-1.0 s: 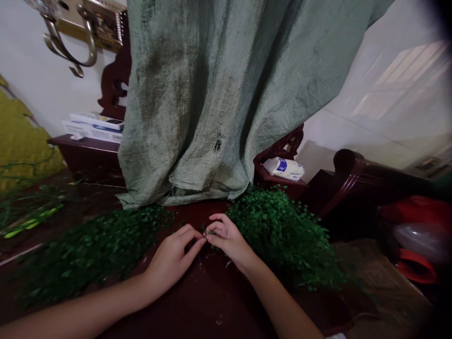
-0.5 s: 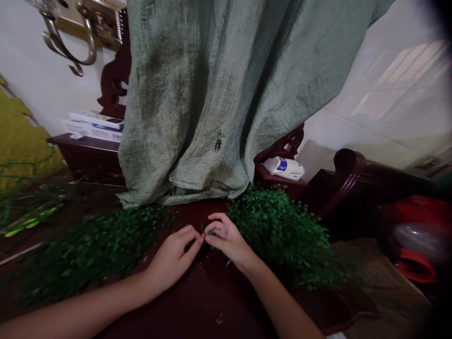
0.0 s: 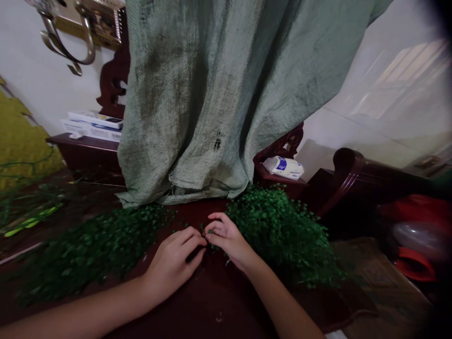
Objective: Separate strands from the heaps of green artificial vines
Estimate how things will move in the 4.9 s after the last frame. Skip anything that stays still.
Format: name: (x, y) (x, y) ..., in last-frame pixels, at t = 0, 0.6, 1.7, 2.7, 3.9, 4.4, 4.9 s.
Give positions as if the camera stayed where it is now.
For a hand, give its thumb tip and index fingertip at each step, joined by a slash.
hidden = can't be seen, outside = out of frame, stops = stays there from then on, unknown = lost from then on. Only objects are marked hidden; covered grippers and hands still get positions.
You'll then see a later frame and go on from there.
right hand: (205, 240)/(210, 220) (208, 241)/(211, 220) (207, 241)/(211, 221) (205, 240)/(212, 222) (206, 242)/(211, 225) (208, 242)/(212, 225) (208, 249)/(211, 226)

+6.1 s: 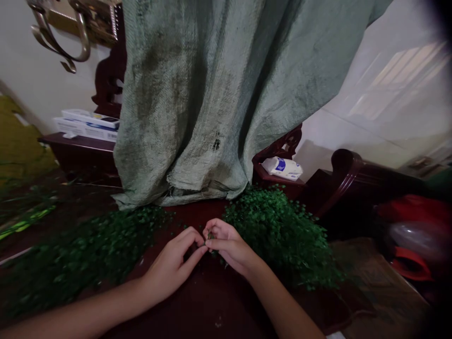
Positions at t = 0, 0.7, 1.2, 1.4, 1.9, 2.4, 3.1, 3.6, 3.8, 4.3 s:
small green artificial vine sprig: (208, 239) (212, 236) (210, 237) (208, 238) (203, 240) (200, 249) (202, 248) (202, 247) stops
left hand: (204, 247)/(204, 252) (200, 255)/(199, 260) (186, 241)/(191, 241) (190, 241)/(194, 238) (197, 244)/(199, 243) (199, 253)/(204, 244) (203, 252)/(206, 261) (199, 243)/(201, 255) (199, 246)/(201, 256) (197, 243)/(195, 256)
right hand: (204, 247)/(207, 232) (208, 240)/(212, 231) (210, 243)/(209, 233) (207, 243)/(209, 235) (201, 248)/(204, 234) (202, 264)/(207, 254) (202, 264)/(210, 253) (201, 260)/(205, 256) (200, 259)/(206, 257) (201, 279)/(208, 270)

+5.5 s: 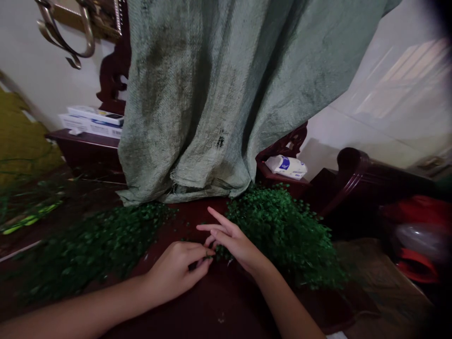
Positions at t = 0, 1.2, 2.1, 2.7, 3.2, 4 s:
small green artificial vine sprig: (214, 253) (210, 245) (206, 247) (204, 248) (205, 248) (207, 252)
left hand: (210, 260)/(217, 259) (208, 243)/(209, 248) (207, 248)/(210, 256) (201, 247)/(199, 256) (203, 254)/(201, 261) (200, 256)/(201, 264)
right hand: (209, 231)/(207, 209) (208, 252)/(204, 227) (207, 252)/(213, 237) (205, 253)/(210, 242) (204, 265)/(212, 253) (214, 275)/(224, 258)

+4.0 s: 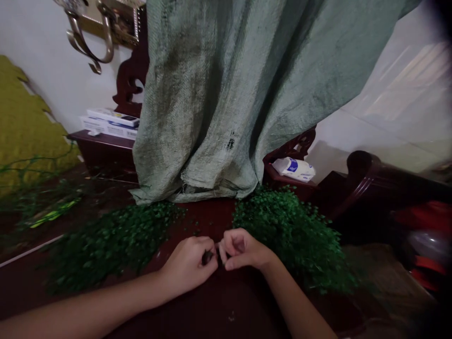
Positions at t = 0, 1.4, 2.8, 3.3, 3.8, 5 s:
left hand: (210, 256)/(211, 264) (214, 244)/(216, 251) (218, 256)/(223, 259) (217, 255)/(224, 253) (214, 253)/(217, 257) (214, 254)/(214, 263)
right hand: (226, 275)/(235, 259) (227, 228)/(225, 225) (222, 257)/(227, 258) (226, 255)/(226, 257) (225, 254)/(224, 258) (222, 259)/(227, 266)

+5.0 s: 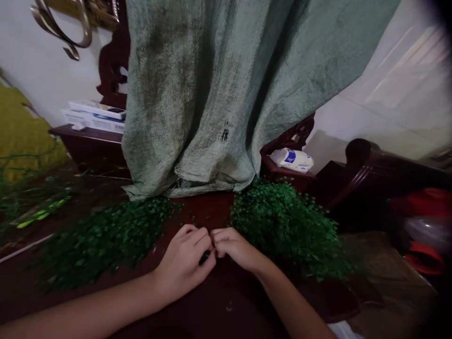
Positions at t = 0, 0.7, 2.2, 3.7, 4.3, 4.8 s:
small green artificial vine sprig: (213, 252) (207, 243) (217, 234) (212, 236) stops
left hand: (211, 247)/(211, 256) (207, 237)/(204, 245) (209, 234)/(209, 241) (214, 239)/(223, 237) (211, 237)/(211, 244) (210, 237)/(209, 244)
right hand: (219, 251)/(224, 258) (215, 241)/(216, 251) (224, 226)/(222, 218) (218, 239)/(220, 242) (216, 239)/(218, 244) (214, 239)/(215, 241)

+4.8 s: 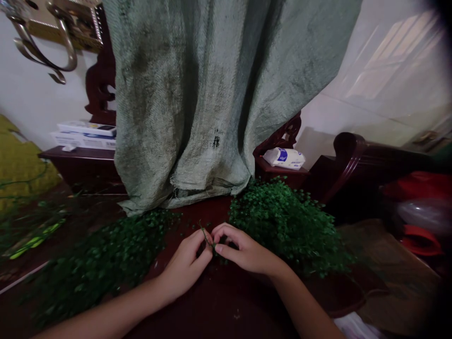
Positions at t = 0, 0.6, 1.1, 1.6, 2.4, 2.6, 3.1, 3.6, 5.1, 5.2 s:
small green artificial vine sprig: (213, 246) (212, 248) (212, 252) (212, 252) (221, 254) (221, 253) (218, 248) (216, 250) stops
left hand: (211, 245)/(211, 252) (210, 249)/(209, 257) (209, 255)/(210, 261) (209, 263)/(213, 267) (217, 272)/(226, 273) (217, 272)/(226, 273) (207, 259)/(219, 252) (210, 248)/(212, 255) (209, 250)/(206, 262) (209, 249)/(205, 261)
right hand: (215, 247)/(217, 248) (214, 255)/(216, 256) (216, 262)/(219, 260) (261, 269)/(260, 277) (241, 216)/(224, 220) (236, 215)/(222, 223) (217, 238)/(218, 238) (214, 248)/(216, 248) (212, 256)/(216, 254) (211, 254)/(216, 254)

